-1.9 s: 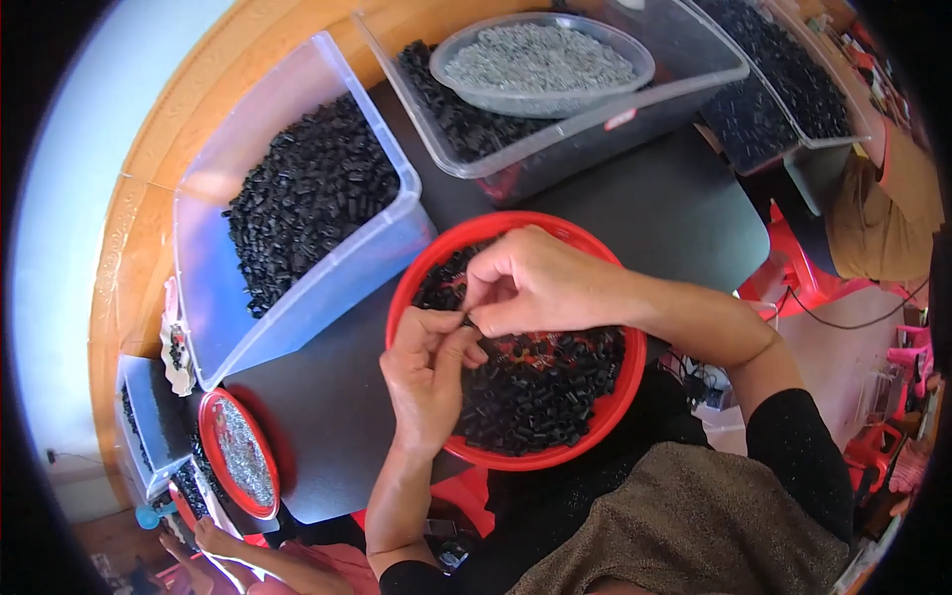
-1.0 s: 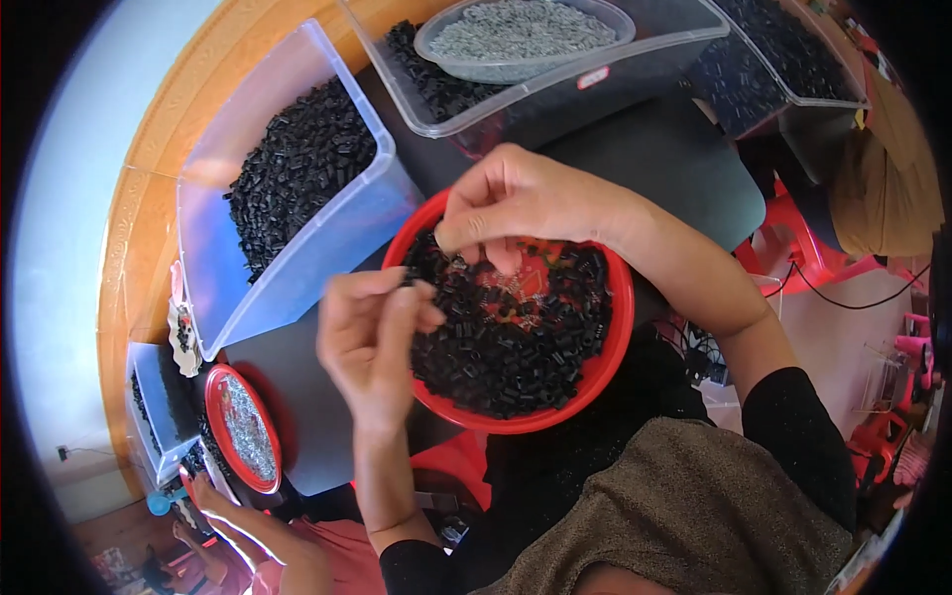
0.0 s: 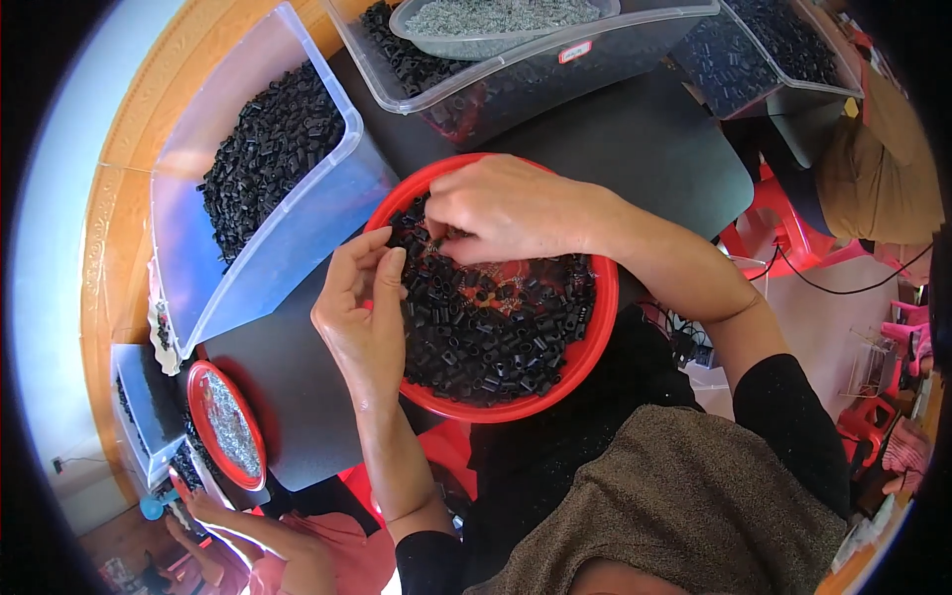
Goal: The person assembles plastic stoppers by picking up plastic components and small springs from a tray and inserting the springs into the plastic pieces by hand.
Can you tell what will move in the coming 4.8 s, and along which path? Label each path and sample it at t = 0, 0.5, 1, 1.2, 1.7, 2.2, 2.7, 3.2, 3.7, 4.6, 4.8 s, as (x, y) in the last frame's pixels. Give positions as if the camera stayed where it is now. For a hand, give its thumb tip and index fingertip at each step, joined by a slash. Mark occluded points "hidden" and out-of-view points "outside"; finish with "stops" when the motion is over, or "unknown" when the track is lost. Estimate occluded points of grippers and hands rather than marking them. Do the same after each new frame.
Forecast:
black plastic stopper: hidden (395, 258) (395, 265) (408, 266) (444, 270) (440, 266) (448, 286) (441, 272) (408, 271) hidden hidden
left hand: (396, 253)/(389, 234) (386, 267)/(384, 249) (391, 268)/(390, 249) (404, 269)/(405, 253) (439, 276)/(434, 268) (428, 268)/(426, 264) (438, 279)/(447, 284) (430, 280)/(430, 259) (407, 279)/(403, 269) (372, 262)/(372, 239) (349, 270)/(351, 247)
right hand: (453, 247)/(453, 226) (492, 239)/(496, 225) (514, 260)/(514, 244) (507, 261)/(508, 243) (459, 263)/(473, 248) (458, 274)/(462, 253) (464, 275)/(469, 265) (468, 264)/(475, 255) (437, 273)/(442, 269) (419, 315)/(414, 283) (470, 303)/(461, 266)

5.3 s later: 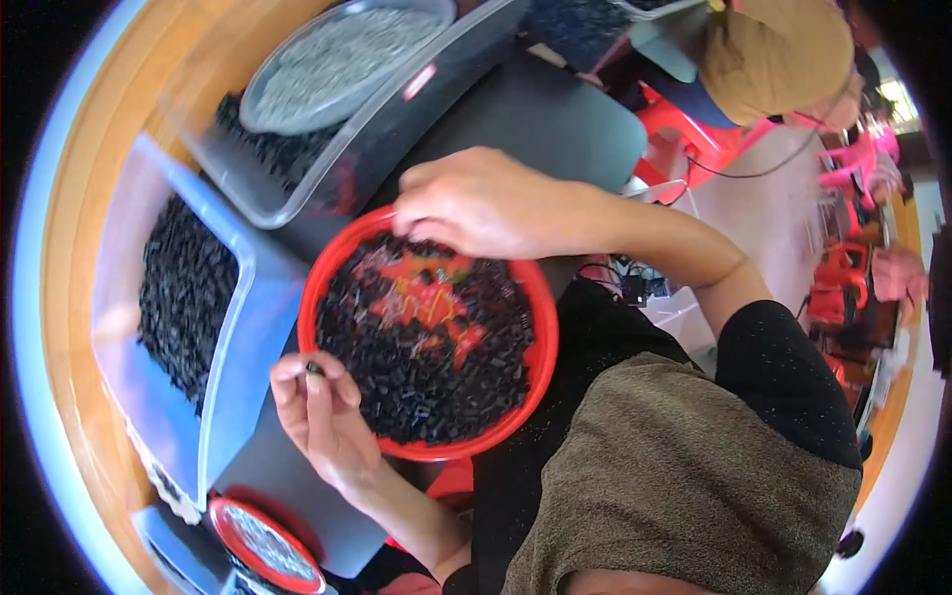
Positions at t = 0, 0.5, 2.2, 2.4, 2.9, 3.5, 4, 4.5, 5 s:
black plastic stopper: (312, 367) (315, 369) (355, 367) (343, 377) (348, 386) (323, 364) (311, 357) (332, 350) (351, 349)
left hand: (312, 380)/(299, 361) (311, 376)/(300, 362) (357, 373)/(352, 351) (341, 375)/(336, 368) (338, 383)/(342, 366) (318, 363)/(315, 352) (313, 362)/(306, 350) (338, 358)/(322, 351) (354, 358)/(345, 355)
right hand: (420, 246)/(412, 239) (430, 280)/(424, 272) (369, 366)/(349, 361) (361, 371)/(336, 372) (359, 377)/(330, 388) (345, 361)/(317, 362) (325, 351)/(321, 338) (345, 341)/(344, 336) (363, 345)/(362, 340)

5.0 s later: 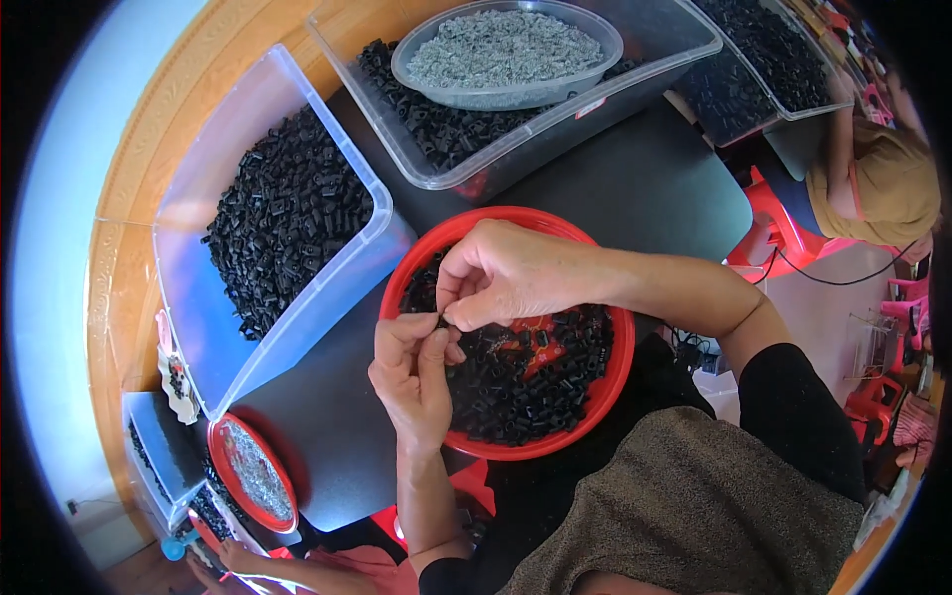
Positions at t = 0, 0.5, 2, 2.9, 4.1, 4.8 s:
black plastic stopper: hidden hidden hidden (459, 317) (431, 340) (445, 338)
small metal spring: hidden hidden hidden (476, 308) (431, 338) (445, 337)
left hand: (440, 329)/(434, 323) (439, 327)/(434, 320) (485, 324)/(477, 319) (456, 325)/(446, 300) (427, 346)/(420, 321) (446, 346)/(430, 321)
right hand: (458, 321)/(456, 315) (460, 321)/(462, 317) (530, 290)/(528, 283) (500, 307)/(501, 293) (496, 322)/(491, 311) (483, 328)/(483, 302)

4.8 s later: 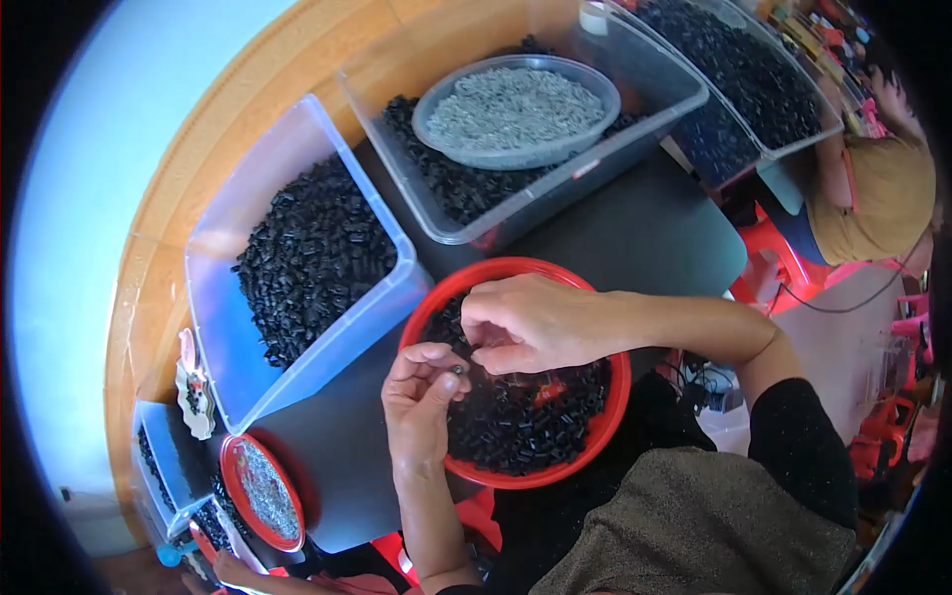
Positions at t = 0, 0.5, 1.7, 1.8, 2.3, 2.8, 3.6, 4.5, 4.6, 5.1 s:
black plastic stopper: (457, 370) (471, 340) (458, 346) (457, 348) (453, 352) (455, 352) (465, 353) (471, 369) (469, 373) (181, 300)
left hand: (457, 377)/(444, 354) (469, 354)/(461, 335) (455, 355)/(448, 343) (455, 358)/(447, 346) (453, 361)/(446, 350) (453, 361)/(449, 352) (462, 363)/(456, 354) (466, 374)/(459, 367) (465, 376)/(458, 369) (182, 326)/(163, 310)
right hand: (491, 362)/(492, 339) (484, 335)/(485, 324) (469, 341)/(466, 346) (466, 345)/(464, 349) (462, 351)/(466, 355) (469, 350)/(472, 351) (478, 355)/(482, 353) (477, 375)/(488, 368) (476, 379)/(485, 369) (515, 377)/(511, 368)

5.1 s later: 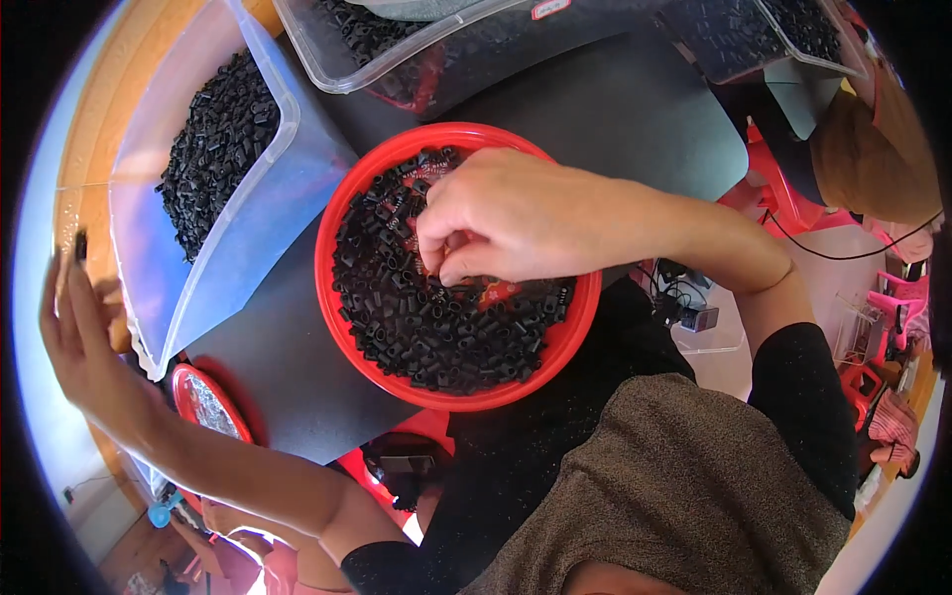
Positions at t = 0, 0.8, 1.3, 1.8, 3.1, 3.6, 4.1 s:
black plastic stopper: hidden (383, 256) (383, 263) (379, 265) (390, 266) (360, 283) hidden
small metal spring: hidden hidden hidden hidden (391, 263) (361, 282) hidden
left hand: (80, 274)/(69, 263) (387, 262)/(372, 240) (383, 270)/(376, 248) (377, 274)/(368, 251) (384, 273)/(376, 267) (355, 290)/(348, 283) unknown
right hand: (451, 277)/(448, 264) (446, 246)/(437, 239) (489, 258)/(494, 247) (479, 268)/(497, 249) (404, 261)/(371, 244) (447, 269)/(441, 255) (456, 243)/(464, 233)

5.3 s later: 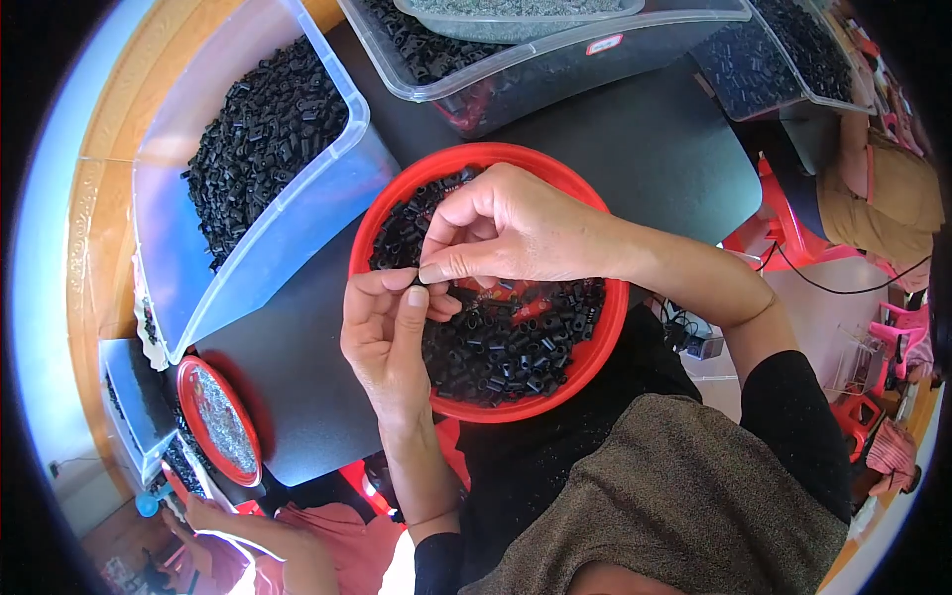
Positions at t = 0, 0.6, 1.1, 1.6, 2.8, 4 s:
black plastic stopper: (418, 280) (428, 280) (438, 282) (447, 282) (134, 251) hidden
left hand: (418, 287)/(410, 273) (424, 290)/(416, 274) (430, 292)/(425, 285) (435, 292)/(432, 285) (143, 262)/(140, 244) (414, 298)/(404, 267)
right hand: (436, 275)/(443, 273) (452, 282)/(453, 282) (452, 282)/(458, 282) (469, 279)/(468, 279) (505, 264)/(498, 250) (485, 250)/(481, 241)

